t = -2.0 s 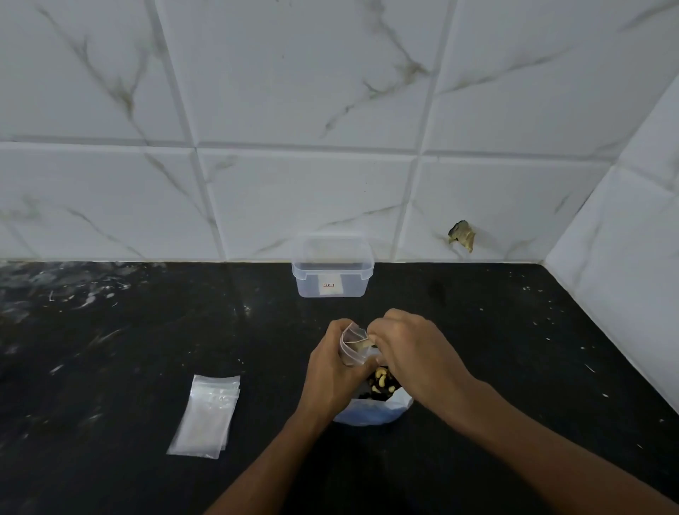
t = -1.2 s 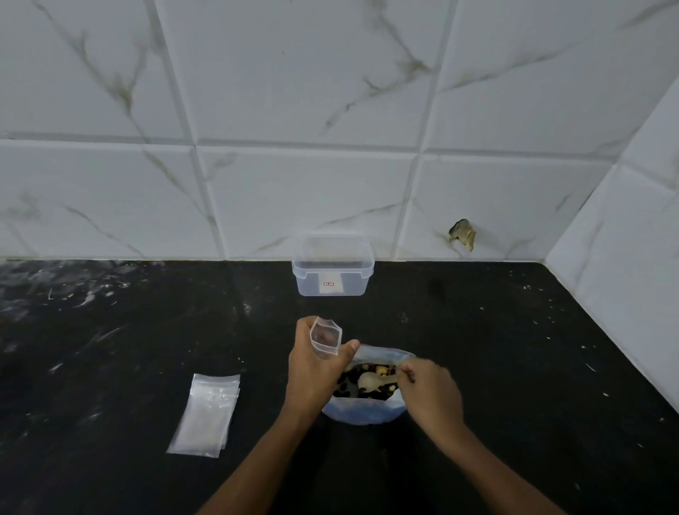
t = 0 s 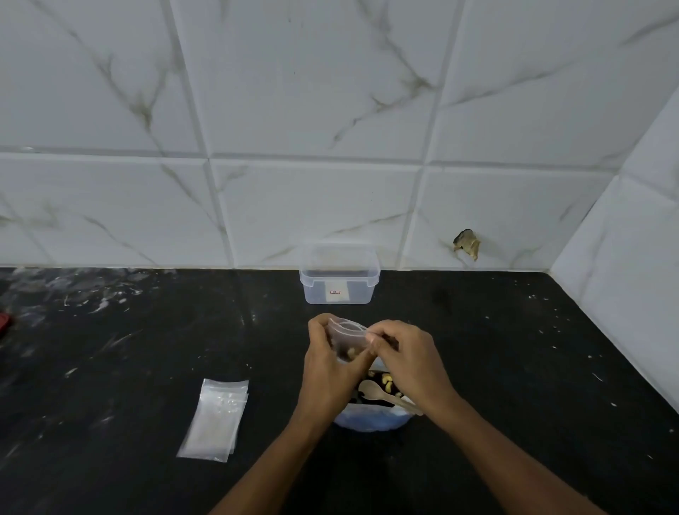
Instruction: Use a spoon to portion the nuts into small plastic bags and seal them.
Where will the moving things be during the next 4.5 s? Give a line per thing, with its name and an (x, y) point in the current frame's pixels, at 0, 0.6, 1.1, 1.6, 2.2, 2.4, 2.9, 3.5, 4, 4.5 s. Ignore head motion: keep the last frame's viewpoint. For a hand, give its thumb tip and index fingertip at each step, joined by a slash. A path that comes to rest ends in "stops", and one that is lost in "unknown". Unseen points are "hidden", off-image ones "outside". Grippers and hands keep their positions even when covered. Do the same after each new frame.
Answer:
small clear zip bag: (348, 341) (362, 353) (365, 360) (364, 363) (363, 363) (362, 360) (365, 361) (361, 359) (357, 357) (316, 349)
left hand: (375, 348)/(346, 323) (354, 336)/(356, 336) (358, 344)/(363, 342) (360, 349)/(364, 345) (356, 347)/(361, 347) (344, 343)/(349, 346) (349, 345)/(354, 346) (339, 343)/(344, 344) (335, 343)/(339, 346) (294, 336)/(300, 327)
right hand: (370, 336)/(363, 339) (370, 337)/(365, 337) (368, 344)/(362, 345) (373, 349)/(369, 349) (378, 349)/(374, 351) (382, 347)/(376, 347) (370, 347)/(365, 349) (379, 344)/(374, 347) (378, 348)/(373, 344) (323, 359)/(328, 354)

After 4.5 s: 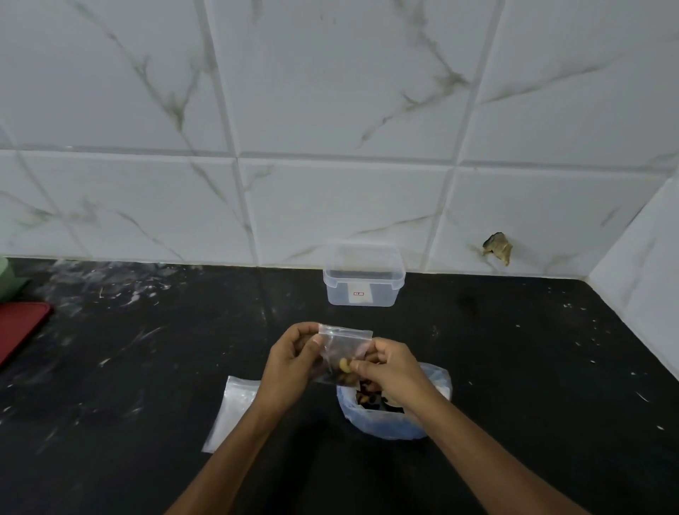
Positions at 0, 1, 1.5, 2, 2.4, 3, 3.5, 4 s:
small clear zip bag: (343, 355) (299, 345) stops
small clear zip bag: hidden hidden hidden hidden (246, 413) (270, 381) (350, 362) (377, 378)
left hand: (319, 339)/(325, 330) (284, 349)/(295, 338) (269, 343)/(279, 329) (218, 427)/(224, 402) (218, 431)/(225, 407) (258, 352)/(266, 371) (344, 352)/(346, 369) (373, 354)/(386, 374)
right hand: (348, 364)/(353, 359) (304, 347)/(312, 345) (304, 346)/(313, 341) (250, 429)/(265, 424) (243, 434)/(255, 426) (277, 399)/(280, 401) (352, 353)/(352, 360) (386, 367)/(378, 365)

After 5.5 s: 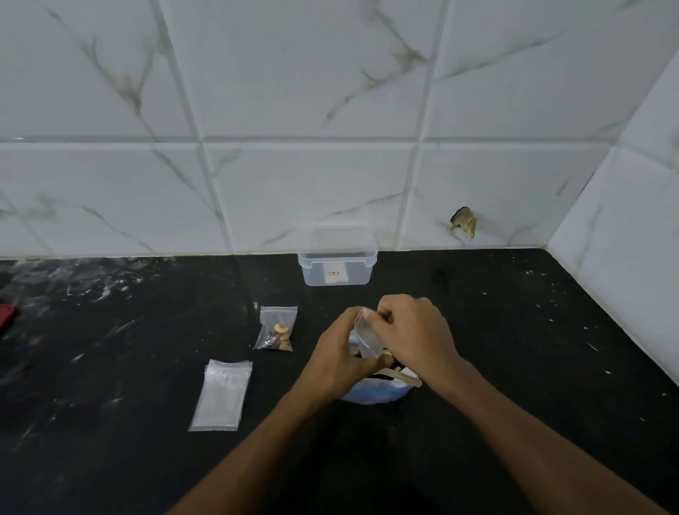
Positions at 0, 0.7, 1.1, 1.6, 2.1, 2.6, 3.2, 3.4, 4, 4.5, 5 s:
small wooden spoon: (397, 375) (392, 362) (400, 351) (404, 355) (398, 365) (380, 367) (401, 301) (393, 299) (373, 304) (402, 351) (367, 369)
small clear zip bag: (367, 338) (335, 339) (337, 341) (340, 343) (337, 345) (335, 346) (343, 323) (356, 318) (354, 317) (328, 332) (337, 338)
left hand: (390, 356)/(379, 313) (357, 357)/(347, 318) (359, 362)/(350, 320) (361, 361)/(352, 322) (358, 365)/(349, 324) (356, 367)/(347, 326) (365, 338)/(351, 307) (378, 332)/(359, 299) (375, 328)/(359, 302) (350, 345)/(340, 318) (358, 354)/(348, 325)
right hand: (365, 307)/(380, 325) (402, 360)/(403, 355) (409, 357)/(404, 341) (413, 349)/(411, 352) (408, 359)/(405, 364) (393, 367)/(385, 366) (432, 300)/(422, 303) (421, 290)/(412, 295) (389, 322)/(389, 321) (412, 340)/(408, 348) (379, 362)/(371, 367)

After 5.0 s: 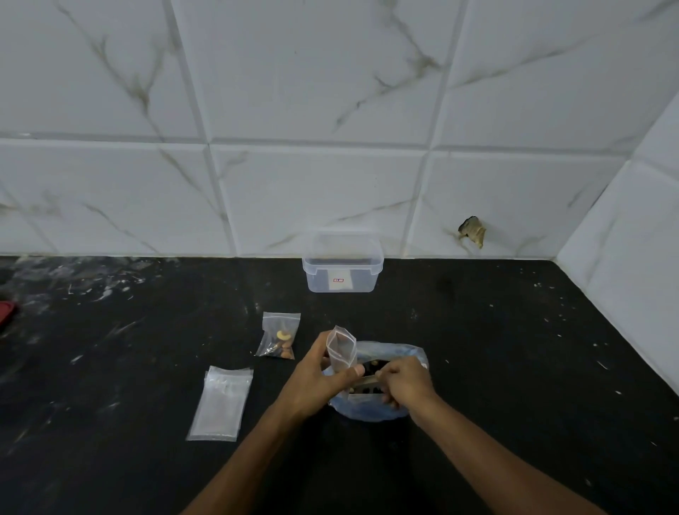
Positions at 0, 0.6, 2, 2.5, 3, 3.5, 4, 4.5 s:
small wooden spoon: (370, 380) (398, 347) (405, 366) (380, 371) (402, 361) (391, 311) (378, 317) (401, 373)
small clear zip bag: (342, 350) (340, 339) (333, 342) (337, 343) (333, 338) (357, 326) (354, 329) (337, 348)
left hand: (363, 369)/(354, 336) (363, 355)/(351, 328) (357, 352)/(344, 329) (360, 355)/(347, 330) (357, 351)/(344, 326) (376, 340)/(363, 313) (374, 341)/(361, 316) (360, 363)/(349, 337)
right hand: (384, 375)/(374, 380) (427, 350)/(417, 350) (417, 357)/(415, 357) (392, 367)/(387, 372) (426, 365)/(417, 364) (415, 302)/(406, 308) (399, 330)/(400, 341) (416, 363)/(414, 371)

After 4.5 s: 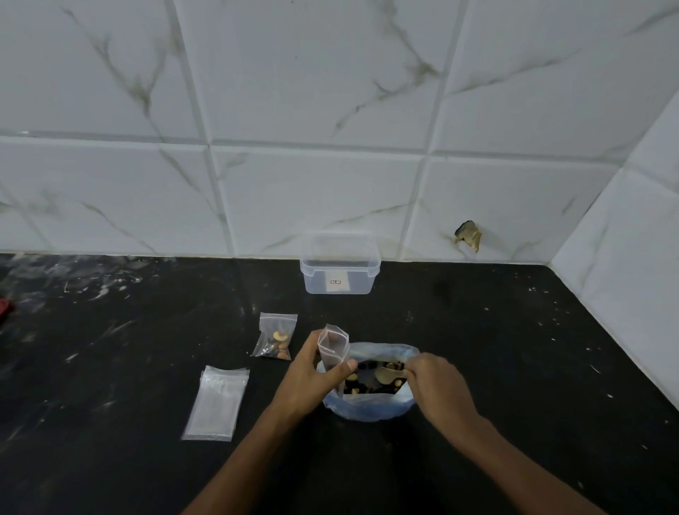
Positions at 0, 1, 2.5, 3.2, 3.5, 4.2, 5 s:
small wooden spoon: (397, 374) (393, 385) (382, 319) (386, 381) stops
small clear zip bag: (333, 348) (334, 351) (347, 336) (336, 339) (349, 334) (359, 351) (350, 367)
left hand: (356, 363)/(346, 337) (357, 367)/(346, 338) (369, 347)/(355, 324) (359, 348)/(343, 328) (368, 347)/(349, 325) (353, 334)/(357, 336) (337, 347)/(339, 354)
right hand: (411, 364)/(409, 373) (412, 381)/(406, 388) (405, 327)/(400, 336) (392, 378)/(402, 375) (355, 347)/(359, 335) (370, 334)/(365, 336) (370, 351)/(367, 353)

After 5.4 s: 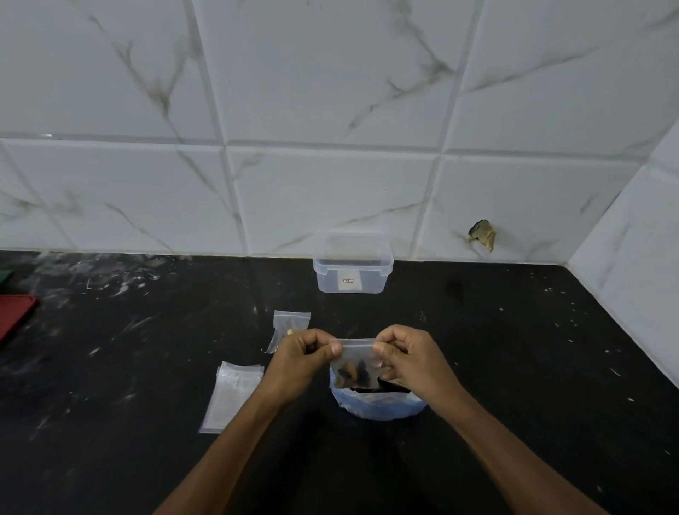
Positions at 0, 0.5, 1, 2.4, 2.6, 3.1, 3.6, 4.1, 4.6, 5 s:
small clear zip bag: (356, 364) (304, 359) (284, 346) (287, 353) stops
small clear zip bag: hidden hidden hidden hidden hidden (232, 390) (300, 364) (355, 349) (373, 362) (378, 352)
left hand: (336, 346)/(340, 353) (277, 341)/(288, 338) (263, 349)/(277, 341) (214, 413)/(223, 390) (214, 412)/(219, 389) (217, 394)/(220, 381) (280, 358)/(291, 355) (352, 340)/(359, 354) (361, 345)/(354, 356) (404, 380)/(386, 312)
right hand: (377, 346)/(372, 349) (314, 359)/(313, 358) (297, 342)/(305, 337) (238, 415)/(252, 409) (253, 416)/(259, 407) (250, 401)/(256, 391) (324, 341)/(318, 347) (357, 354)/(357, 358) (385, 351)/(393, 362) (390, 345)/(392, 357)

